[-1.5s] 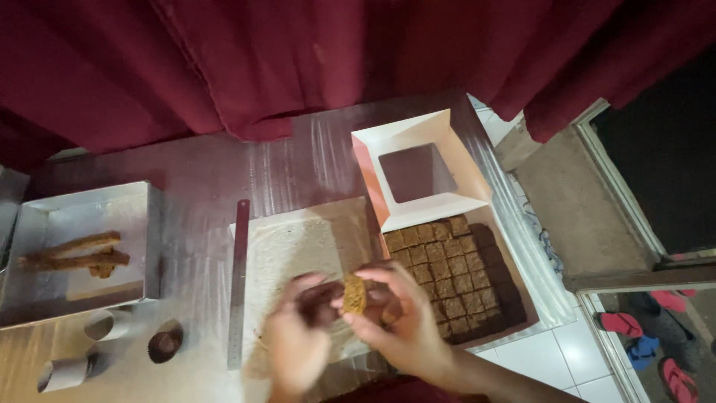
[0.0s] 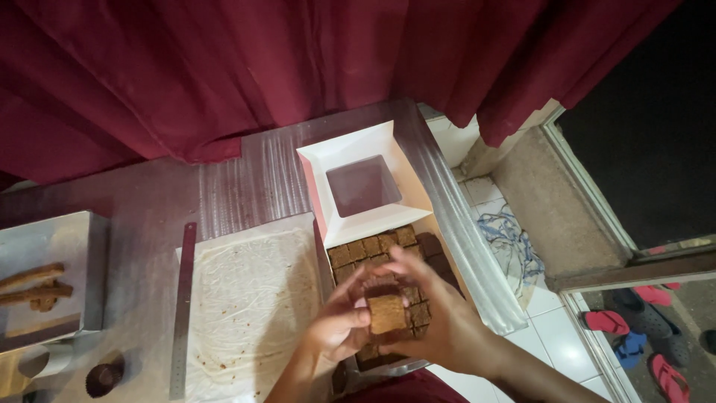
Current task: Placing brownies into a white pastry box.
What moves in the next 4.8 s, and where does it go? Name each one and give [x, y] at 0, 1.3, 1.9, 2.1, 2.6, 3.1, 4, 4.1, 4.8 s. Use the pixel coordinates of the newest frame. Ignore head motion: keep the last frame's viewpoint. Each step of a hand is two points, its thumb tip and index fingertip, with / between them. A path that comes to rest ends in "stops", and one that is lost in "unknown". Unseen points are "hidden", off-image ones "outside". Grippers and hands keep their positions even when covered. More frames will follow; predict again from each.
square brownie piece: [387, 313] [437, 223] [436, 223] [436, 223] [435, 230] [429, 232] [429, 219] stops
dark brown paper liner: [383, 293] [442, 221] [441, 221] [441, 221] [439, 228] [432, 231] hidden hidden hidden
black-handled serrated knife: [326, 280] [326, 280] [326, 280] [326, 280] [326, 280] [326, 280] [326, 294] [326, 289] [312, 277]
left hand: [370, 313]/[388, 267] [428, 244]/[434, 222] [422, 252]/[428, 228] [424, 248]/[426, 228] [417, 258]/[425, 238] [422, 263]/[422, 255] unknown
right hand: [387, 358]/[391, 256] [447, 234]/[447, 206] [444, 232]/[450, 206] [446, 232]/[452, 205] [445, 235]/[440, 214] [446, 242]/[436, 233] [328, 349]/[329, 331] [325, 358]/[325, 338] [313, 321]/[311, 297]

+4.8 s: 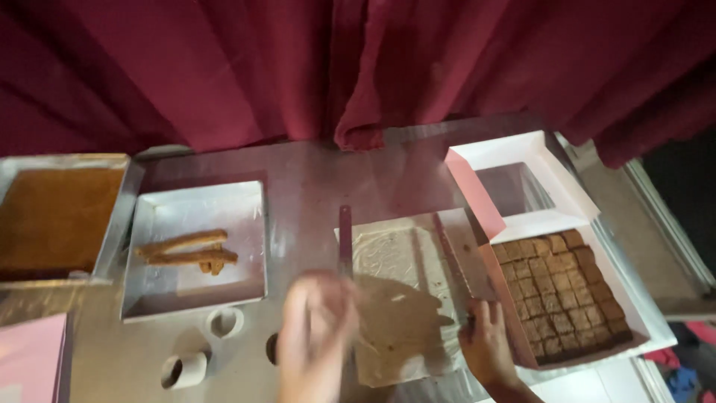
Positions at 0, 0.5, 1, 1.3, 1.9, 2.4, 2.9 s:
metal ruler: [347, 274] [338, 273] [344, 274] [348, 274] [363, 276] [176, 256] [203, 249]
black-handled serrated knife: [462, 285] [431, 291] [422, 296] [413, 300] [416, 301] [257, 256] [232, 270]
parchment paper sheet: [405, 297] [405, 297] [378, 302] [379, 301] [388, 299] [224, 224] [214, 235]
left hand: [358, 309]/[336, 283] [341, 292]/[325, 286] [339, 292]/[329, 281] [338, 289]/[332, 284] [360, 286]/[351, 282] [179, 233]/[162, 231] [173, 218]/[194, 230]
right hand: [465, 329]/[468, 305] [459, 312]/[475, 289] [434, 308]/[445, 292] [412, 316]/[419, 303] [415, 316]/[425, 299] [251, 258]/[254, 251] [239, 245]/[242, 219]

